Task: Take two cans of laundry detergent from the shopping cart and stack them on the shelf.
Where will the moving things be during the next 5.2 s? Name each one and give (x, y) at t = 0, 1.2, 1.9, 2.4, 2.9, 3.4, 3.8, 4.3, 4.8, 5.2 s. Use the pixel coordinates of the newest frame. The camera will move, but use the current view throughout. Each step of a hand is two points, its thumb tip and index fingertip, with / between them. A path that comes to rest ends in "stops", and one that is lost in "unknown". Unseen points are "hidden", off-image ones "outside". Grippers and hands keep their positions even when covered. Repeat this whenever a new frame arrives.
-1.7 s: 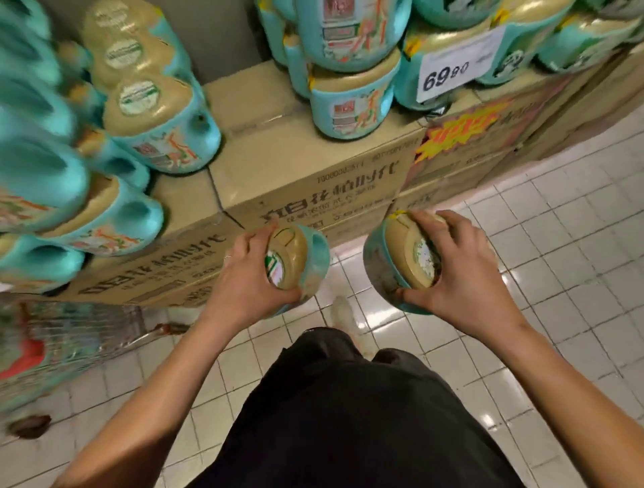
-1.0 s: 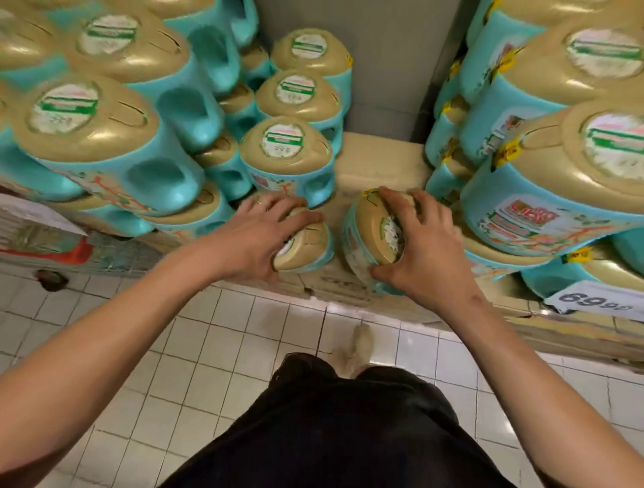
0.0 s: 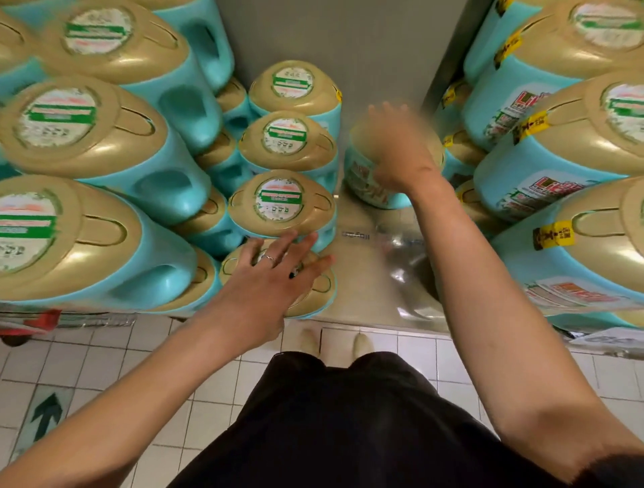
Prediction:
teal detergent can with gold lid: (297, 284) (293, 283) (281, 274) stops
teal detergent can with gold lid: (387, 166) (382, 114) (392, 119) (392, 119) hidden hidden hidden hidden hidden hidden
left hand: (278, 306)/(329, 248) (274, 304)/(326, 250) (318, 306)/(317, 289) outside outside outside outside outside outside outside
right hand: (380, 166)/(375, 105) (389, 128)/(383, 97) (410, 265)/(405, 257) (467, 462)/(463, 468) outside outside outside outside outside outside

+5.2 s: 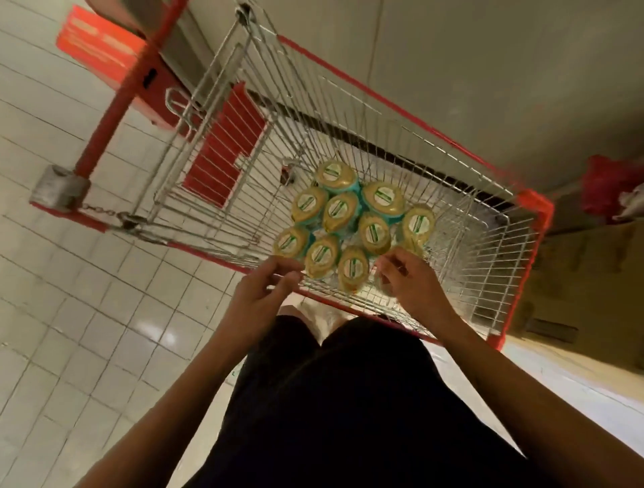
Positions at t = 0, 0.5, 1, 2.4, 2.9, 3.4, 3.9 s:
teal detergent can with gold lid: (292, 242) (296, 237) (296, 248) (314, 236) (375, 351) outside outside
teal detergent can with gold lid: (399, 265) (397, 264) (405, 273) (401, 288) (398, 461) outside outside
left hand: (298, 274)/(303, 272) (297, 239)/(289, 228) (307, 254)/(287, 225) (303, 274)/(295, 196) (347, 448)/(404, 358) outside outside
right hand: (377, 261)/(375, 269) (384, 250)/(417, 245) (379, 259)/(421, 248) (373, 303)/(439, 261) outside outside outside

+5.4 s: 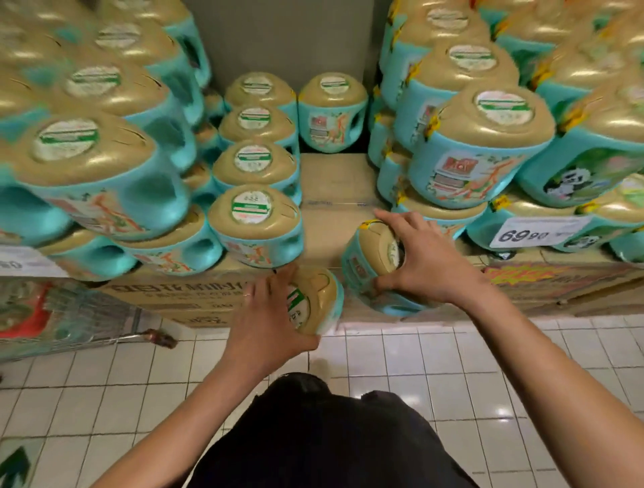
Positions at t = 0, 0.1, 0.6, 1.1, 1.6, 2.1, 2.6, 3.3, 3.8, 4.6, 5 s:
teal detergent can with gold lid: (312, 302) (313, 297) (359, 271) (360, 239) (341, 199) (338, 188) (339, 184) (334, 178) (334, 178) hidden hidden
teal detergent can with gold lid: (374, 262) (362, 233) (334, 184) (332, 167) (325, 138) (326, 128) (339, 126) (339, 126) hidden hidden hidden
left hand: (322, 340)/(289, 264) (319, 330)/(294, 256) (347, 293)/(350, 217) (364, 245)/(370, 199) (348, 197)/(356, 167) (345, 181)/(353, 162) (345, 177)/(348, 162) (325, 324)/(330, 310) outside outside outside
right hand: (371, 288)/(374, 210) (355, 256)/(353, 183) (343, 195)/(316, 147) (352, 162)/(336, 153) (344, 134)/(332, 128) (337, 127)/(327, 121) (352, 142)/(341, 136) (433, 281)/(424, 276) (349, 468)/outside outside outside

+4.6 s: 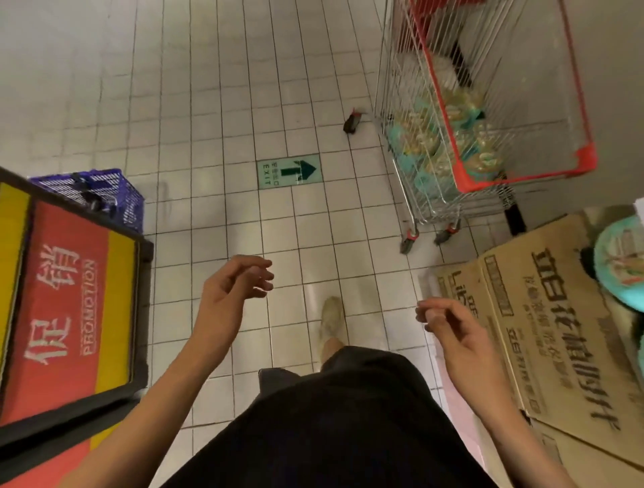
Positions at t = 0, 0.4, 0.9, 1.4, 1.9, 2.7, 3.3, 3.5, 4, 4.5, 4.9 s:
teal detergent can with gold lid: hidden hidden (434, 98) (434, 98) (434, 98) (442, 100) (466, 49) (480, 16) outside (455, 23) (349, 130)
teal detergent can with gold lid: hidden (449, 115) (449, 115) (449, 115) (449, 115) (443, 112) (473, 66) (493, 37) (510, 11) (396, 42) (274, 139)
left hand: (255, 270)/(272, 266) (240, 112)/(253, 117) outside outside (453, 60)/(452, 58) (434, 106)/(447, 91) (455, 56)/(473, 37) (467, 26)/outside outside (424, 19)/(492, 16) (328, 113)/(377, 148)
right hand: (430, 315)/(419, 309) (404, 98)/(397, 99) (436, 30)/(431, 30) (511, 15)/(511, 3) (470, 79)/(471, 84) (454, 106)/(451, 104) (465, 72)/(492, 63) (477, 35)/(515, 42) outside/(539, 20) (391, 17)/(396, 59) (280, 112)/(248, 162)

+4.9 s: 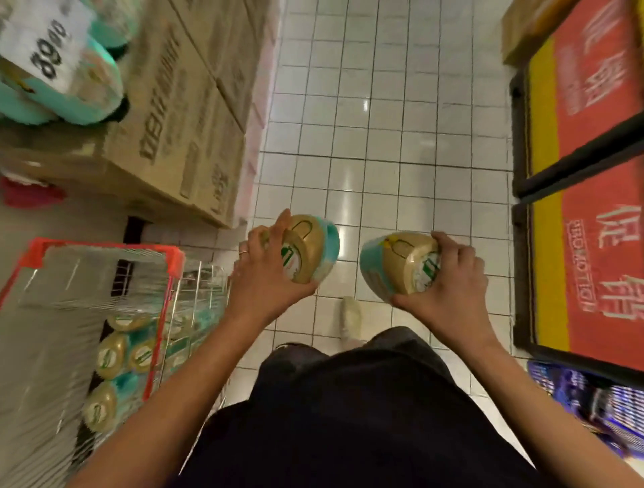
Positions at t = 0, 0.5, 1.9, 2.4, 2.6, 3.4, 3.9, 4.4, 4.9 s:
teal detergent can with gold lid: (308, 250) (362, 73) outside outside outside outside outside outside outside
teal detergent can with gold lid: (399, 265) (440, 94) outside outside outside outside stops
left hand: (327, 281)/(285, 210) (375, 111)/(342, 49) outside outside outside outside outside outside outside
right hand: (386, 298)/(434, 236) (428, 112)/(469, 62) outside outside outside outside outside outside outside

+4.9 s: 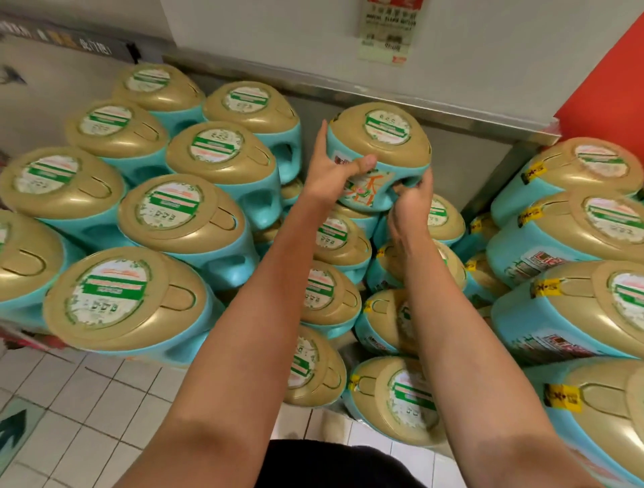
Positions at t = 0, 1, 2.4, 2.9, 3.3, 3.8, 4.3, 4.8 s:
teal detergent can with gold lid: (378, 154) (342, 170) hidden hidden hidden hidden hidden hidden
teal detergent can with gold lid: hidden hidden hidden (35, 302) (35, 302) (35, 302) (42, 292) (31, 276)
teal detergent can with gold lid: hidden hidden (80, 243) (80, 243) (80, 243) (80, 243) (76, 236) (66, 237)
left hand: (374, 166)/(327, 129) (343, 261)/(344, 227) outside outside outside outside (31, 298)/(28, 275) (18, 279)/(25, 257)
right hand: (391, 196)/(404, 168) (369, 263)/(379, 244) outside outside outside outside (56, 245)/(78, 222) (41, 247)/(68, 221)

